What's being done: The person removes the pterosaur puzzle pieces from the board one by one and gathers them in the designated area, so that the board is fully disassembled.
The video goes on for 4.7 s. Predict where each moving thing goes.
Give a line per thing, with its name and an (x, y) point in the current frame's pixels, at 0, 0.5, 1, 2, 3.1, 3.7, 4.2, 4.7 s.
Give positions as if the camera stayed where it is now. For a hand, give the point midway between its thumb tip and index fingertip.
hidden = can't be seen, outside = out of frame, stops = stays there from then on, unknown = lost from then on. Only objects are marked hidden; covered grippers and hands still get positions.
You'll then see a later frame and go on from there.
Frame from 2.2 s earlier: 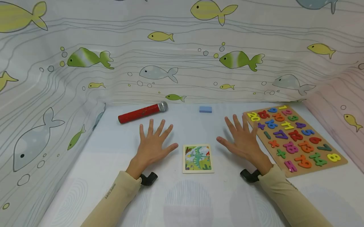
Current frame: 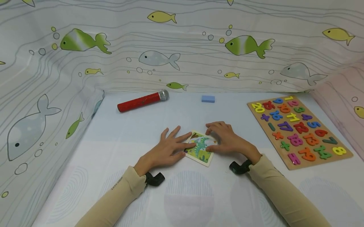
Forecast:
right hand: (203, 142) (195, 136) (196, 138) (195, 138) (195, 141) (194, 139) (194, 137) (194, 136)

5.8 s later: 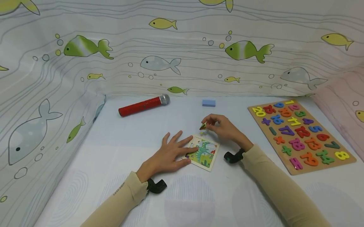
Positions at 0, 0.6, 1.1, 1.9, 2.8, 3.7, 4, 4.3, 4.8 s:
brown and green corner jigsaw piece: (203, 127) (207, 120) (207, 120) (208, 118) stops
right hand: (201, 125) (204, 118) (204, 118) (204, 119) (205, 115) (205, 138) (205, 143) stops

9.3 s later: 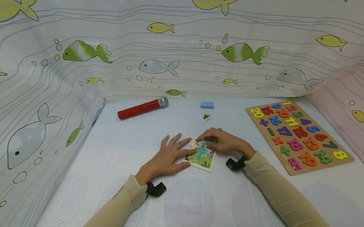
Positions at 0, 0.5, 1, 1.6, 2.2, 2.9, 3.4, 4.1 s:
pale blue and teal edge jigsaw piece: (201, 144) (201, 142) (209, 131) (217, 120) (216, 118) stops
right hand: (199, 145) (198, 140) (205, 128) (214, 117) (215, 115) (215, 118) (214, 116) (210, 138)

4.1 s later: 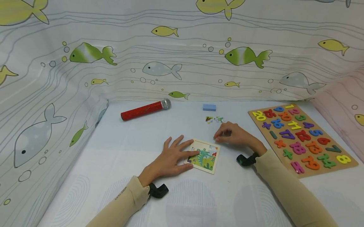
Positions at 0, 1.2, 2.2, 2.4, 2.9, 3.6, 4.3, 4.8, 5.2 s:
pale blue and red corner jigsaw piece: (213, 149) (213, 149) (213, 149) (213, 149) (213, 149) (212, 145) (210, 144) (211, 144) (216, 136)
right hand: (213, 140) (209, 142) (206, 148) (206, 147) (205, 149) (205, 149) (205, 146) (205, 145) (211, 136)

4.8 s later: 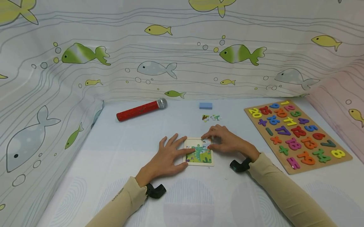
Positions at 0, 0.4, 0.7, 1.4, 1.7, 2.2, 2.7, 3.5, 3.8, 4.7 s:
pale blue and red corner jigsaw piece: (206, 143) (211, 134) (221, 127) (226, 119) stops
right hand: (202, 144) (208, 135) (218, 126) (224, 119) (223, 119) (223, 118) (223, 115) (201, 140) (198, 147) (192, 151)

